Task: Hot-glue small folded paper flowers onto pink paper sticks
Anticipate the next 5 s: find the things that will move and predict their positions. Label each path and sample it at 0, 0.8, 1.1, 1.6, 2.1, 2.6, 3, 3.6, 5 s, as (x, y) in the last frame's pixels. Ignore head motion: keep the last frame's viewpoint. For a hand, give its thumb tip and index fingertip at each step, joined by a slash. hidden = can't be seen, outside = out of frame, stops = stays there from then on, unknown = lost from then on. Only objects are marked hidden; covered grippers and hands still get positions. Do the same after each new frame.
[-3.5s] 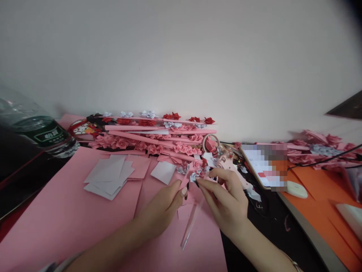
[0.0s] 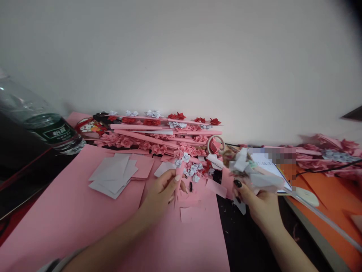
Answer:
pink paper stick: (178, 180) (186, 194) stops
white paper flower: (179, 162) (185, 171) stops
left hand: (182, 175)/(184, 188) (190, 184)/(189, 197) (190, 184)/(189, 197) (189, 184)/(188, 197) (189, 184)/(189, 195) (189, 184)/(188, 196) (189, 184)/(189, 198) (189, 184)/(189, 198) (189, 185)/(188, 201)

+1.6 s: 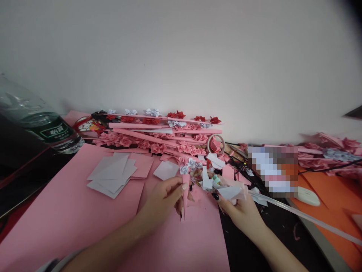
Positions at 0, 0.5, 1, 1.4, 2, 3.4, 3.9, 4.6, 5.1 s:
right hand: (216, 193)/(219, 201) (216, 192)/(221, 202) (217, 194)/(216, 199) (218, 193)/(215, 198) (217, 192)/(215, 198) (218, 192)/(222, 201) (220, 193)/(220, 201) (220, 193)/(217, 199) (222, 194)/(215, 194)

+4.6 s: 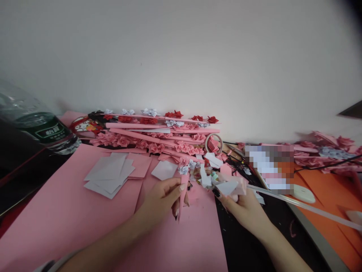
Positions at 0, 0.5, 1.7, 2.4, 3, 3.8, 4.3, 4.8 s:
pink paper stick: (183, 193) (182, 193) (184, 189) (192, 199) (192, 198) (191, 197) (186, 190) (187, 191)
pink hot glue gun: (219, 183) (218, 184) (231, 165) (233, 171) stops
white paper flower: (183, 169) (183, 169) (192, 176) (199, 186) (199, 186) (195, 182) (190, 174) (192, 176)
left hand: (187, 184)/(186, 200) (186, 183)/(185, 199) (184, 188)/(181, 206) (189, 199)/(194, 205) (188, 199)/(197, 189) (189, 195)/(191, 206) (183, 188)/(185, 174) (184, 191)/(187, 176)
right hand: (217, 192)/(214, 198) (219, 193)/(212, 192) (237, 175)/(238, 166) (208, 190)/(202, 191) (208, 190)/(202, 193) (206, 189)/(201, 185) (220, 186)/(214, 180) (222, 185)/(215, 180)

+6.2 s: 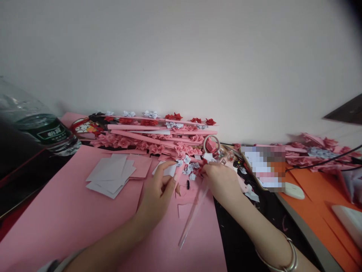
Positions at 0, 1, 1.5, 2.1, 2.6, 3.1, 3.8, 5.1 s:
pink paper stick: (176, 180) (185, 188) (184, 191) (183, 192) (184, 194) (184, 194) (185, 190) (177, 177)
white paper flower: (180, 163) (189, 172) (190, 174) (189, 173) (191, 175) (191, 175) (189, 172) (174, 160)
pink paper flower: (203, 171) (191, 165) (193, 166) (192, 165) (194, 167) (193, 167) (192, 164) (173, 152)
left hand: (176, 177)/(175, 166) (186, 186)/(187, 171) (186, 186)/(187, 175) (188, 186)/(187, 176) (189, 188)/(189, 178) (188, 186)/(188, 177) (188, 186)/(189, 180) (182, 176)/(183, 177)
right hand: (207, 173)/(204, 176) (203, 182)/(196, 181) (202, 182)/(195, 179) (201, 182)/(197, 182) (200, 184)/(196, 184) (198, 182)/(195, 181) (202, 181)/(197, 178) (230, 175)/(234, 164)

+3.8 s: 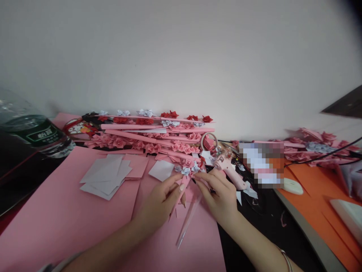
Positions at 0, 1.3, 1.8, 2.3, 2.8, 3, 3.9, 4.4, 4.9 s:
pink paper stick: (182, 189) (174, 175) (171, 171) (172, 172) (176, 178) stops
pink hot glue gun: (228, 167) (226, 163) (234, 155) (229, 165) (205, 180) stops
white paper flower: (186, 171) (170, 159) (167, 156) (168, 156) (174, 160) stops
pink paper flower: (189, 162) (169, 150) (166, 148) (167, 148) (174, 152) stops
left hand: (184, 184)/(187, 178) (179, 174)/(180, 176) (175, 171)/(176, 170) (176, 177)/(179, 185) (180, 182)/(180, 195) stops
right hand: (199, 179)/(194, 176) (228, 172)/(232, 161) (233, 165)/(238, 152) (218, 174)/(215, 172) (200, 187)/(193, 180) (201, 187)/(193, 180) (200, 186)/(192, 181) (200, 186)/(194, 183) (201, 186)/(200, 190)

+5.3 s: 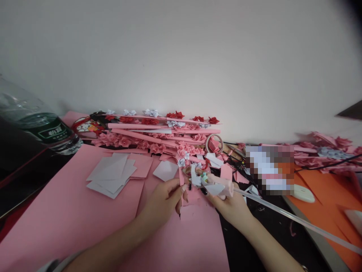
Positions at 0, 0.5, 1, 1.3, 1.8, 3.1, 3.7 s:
pink paper stick: (182, 180) (181, 178) (175, 173) (171, 169) (171, 169) (174, 172) (184, 186)
pink hot glue gun: (210, 182) (209, 182) (222, 172) (231, 159) (229, 159) (232, 166) (232, 166)
white paper flower: (181, 162) (180, 161) (173, 156) (167, 152) (167, 152) (173, 154) (189, 167)
pink paper flower: (181, 153) (180, 152) (171, 148) (165, 145) (166, 144) (172, 147) (190, 159)
left hand: (184, 185)/(184, 199) (183, 185)/(184, 198) (179, 179)/(181, 191) (176, 176)/(177, 187) (176, 175)/(177, 188) (179, 178)/(179, 191) (184, 192)/(184, 203)
right hand: (207, 189)/(203, 190) (208, 189)/(201, 190) (219, 180)/(213, 177) (235, 171)/(232, 154) (233, 167)/(232, 157) (199, 174)/(193, 175) (197, 180)/(190, 179)

